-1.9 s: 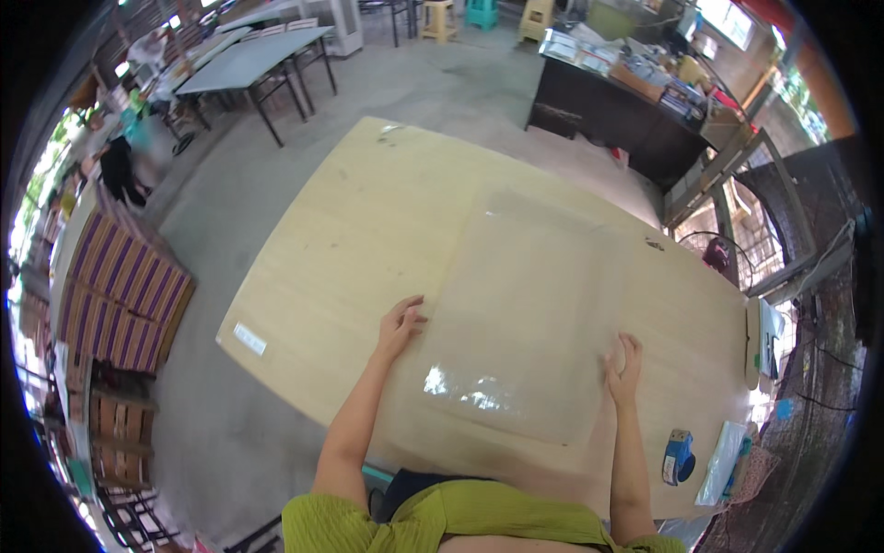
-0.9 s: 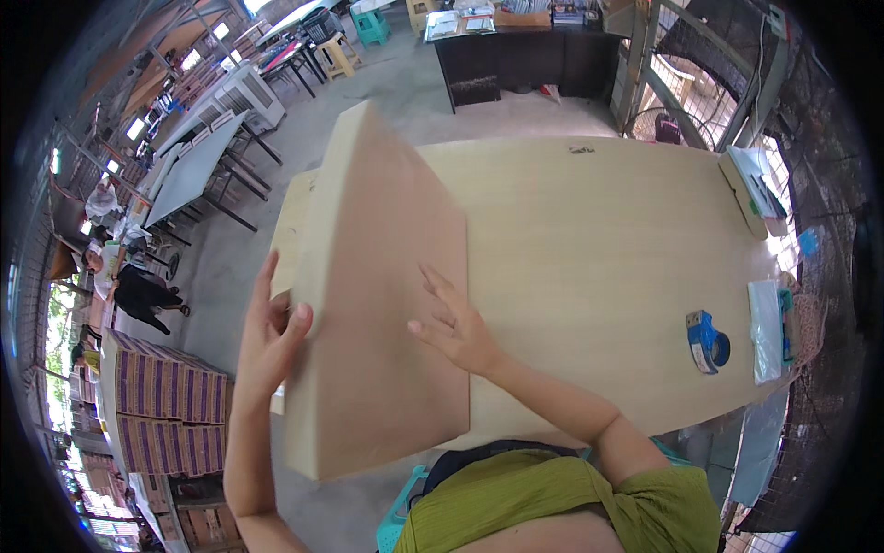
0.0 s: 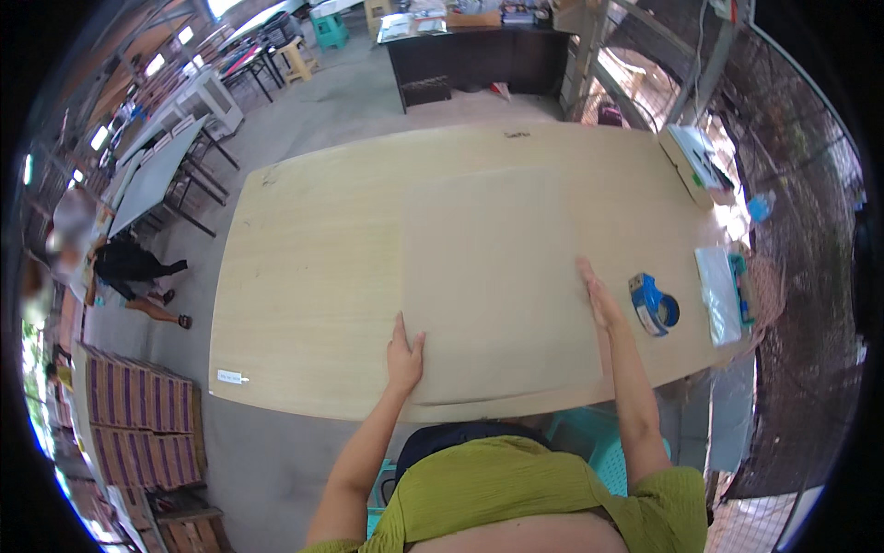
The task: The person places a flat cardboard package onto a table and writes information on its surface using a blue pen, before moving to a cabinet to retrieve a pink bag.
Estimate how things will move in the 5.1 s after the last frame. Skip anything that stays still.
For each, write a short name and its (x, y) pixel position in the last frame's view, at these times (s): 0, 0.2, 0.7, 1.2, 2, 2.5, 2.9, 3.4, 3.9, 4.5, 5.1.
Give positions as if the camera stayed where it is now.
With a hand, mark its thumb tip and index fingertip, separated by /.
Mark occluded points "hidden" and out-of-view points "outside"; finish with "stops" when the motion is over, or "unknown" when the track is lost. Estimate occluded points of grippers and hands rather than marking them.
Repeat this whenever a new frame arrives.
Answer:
blue ballpoint pen: hidden hidden hidden hidden hidden hidden hidden (730, 282) (690, 281) (558, 221) (478, 215)
left hand: (418, 335)/(397, 315) (401, 329)/(386, 312) (422, 330)/(404, 306) (437, 409)/(419, 352) (429, 401)/(393, 361) (388, 356)/(379, 368) (407, 327)/(393, 352) (420, 326)/(402, 352) (399, 332)/(384, 347) (421, 334)/(405, 315) (427, 266)/(401, 243)
right hand: (581, 282)/(577, 259) (588, 283)/(590, 264) (585, 339)/(596, 318) (586, 349)/(598, 340) (571, 365)/(580, 339) (617, 370)/(611, 344) (726, 289)/(729, 288) (729, 287)/(732, 288) (687, 269)/(679, 270) (534, 216)/(528, 229) (447, 203)/(450, 215)

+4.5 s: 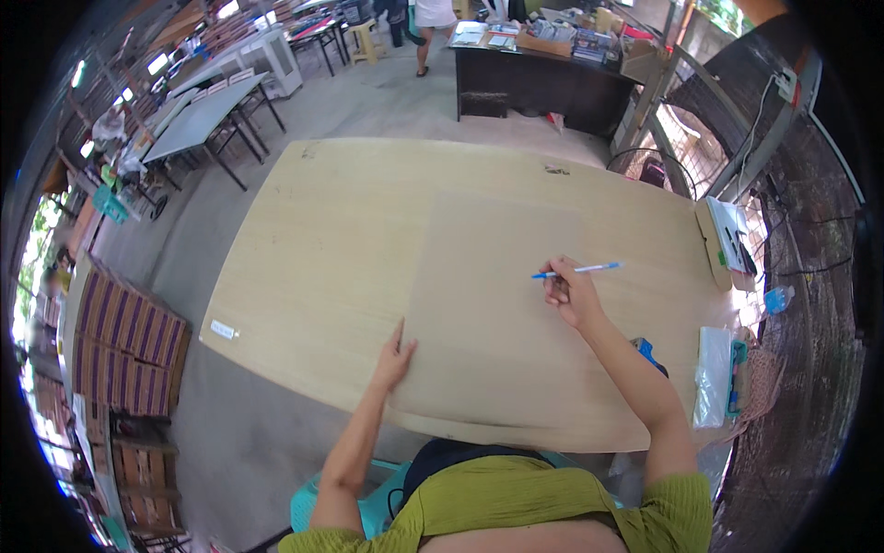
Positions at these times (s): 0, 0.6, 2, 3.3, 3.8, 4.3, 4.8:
blue ballpoint pen: (576, 270) (499, 242) (464, 200) stops
left hand: (415, 342)/(404, 320) (437, 279)/(417, 250) unknown
right hand: (554, 259)/(544, 270) (473, 223)/(472, 235) (444, 195)/(453, 202) stops

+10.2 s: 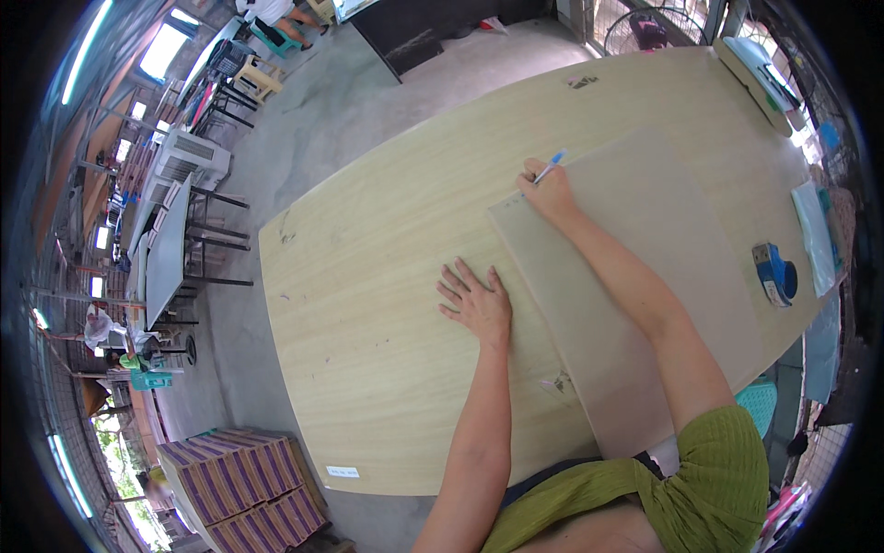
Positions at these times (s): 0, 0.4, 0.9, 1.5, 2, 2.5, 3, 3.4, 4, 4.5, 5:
blue ballpoint pen: (546, 171) (543, 170) (548, 171) (546, 172) (549, 170) (548, 171) (548, 171) (580, 158) (578, 151) stops
right hand: (521, 177)/(533, 179) (520, 179)/(530, 180) (522, 175)/(535, 179) (522, 178)/(534, 180) (523, 177)/(536, 180) (525, 176)/(537, 179) (527, 176)/(539, 179) (543, 145)/(564, 162) (540, 141)/(562, 157) stops

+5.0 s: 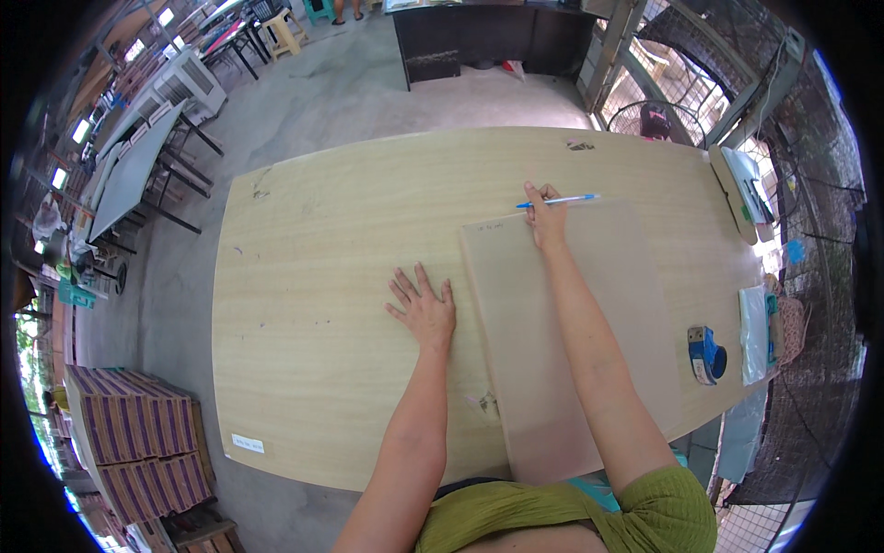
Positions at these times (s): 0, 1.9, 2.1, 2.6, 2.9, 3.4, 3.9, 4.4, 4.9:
blue ballpoint pen: (558, 200) (558, 202) (558, 201) (556, 202) (556, 201) (556, 201) (555, 200) (514, 222) (509, 223)
right hand: (527, 183)/(540, 202) (526, 183)/(539, 201) (525, 183)/(538, 202) (524, 184)/(537, 202) (524, 184)/(537, 202) (522, 184)/(535, 203) (518, 191)/(533, 205) (489, 218)/(504, 228) (486, 221)/(498, 227)

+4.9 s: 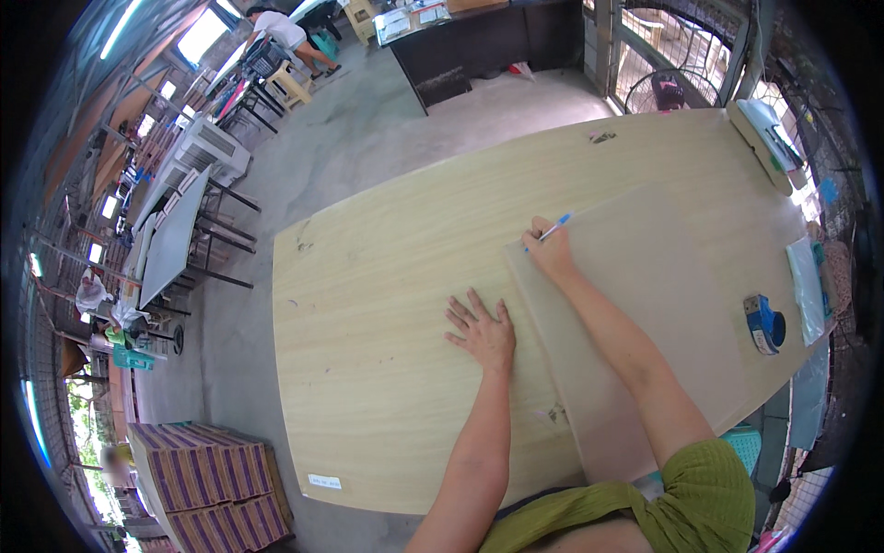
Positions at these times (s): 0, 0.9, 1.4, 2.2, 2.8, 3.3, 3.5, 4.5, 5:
blue ballpoint pen: (548, 232) (546, 231) (551, 235) (550, 230) (548, 231) (558, 226) (566, 222) (563, 227) (562, 230)
right hand: (526, 235)/(539, 239) (526, 234)/(538, 238) (530, 233)/(545, 238) (528, 234)/(540, 237) (528, 234)/(539, 238) (534, 228)/(546, 233) (537, 215)/(552, 229) (535, 226)/(553, 235) (538, 229)/(553, 236)

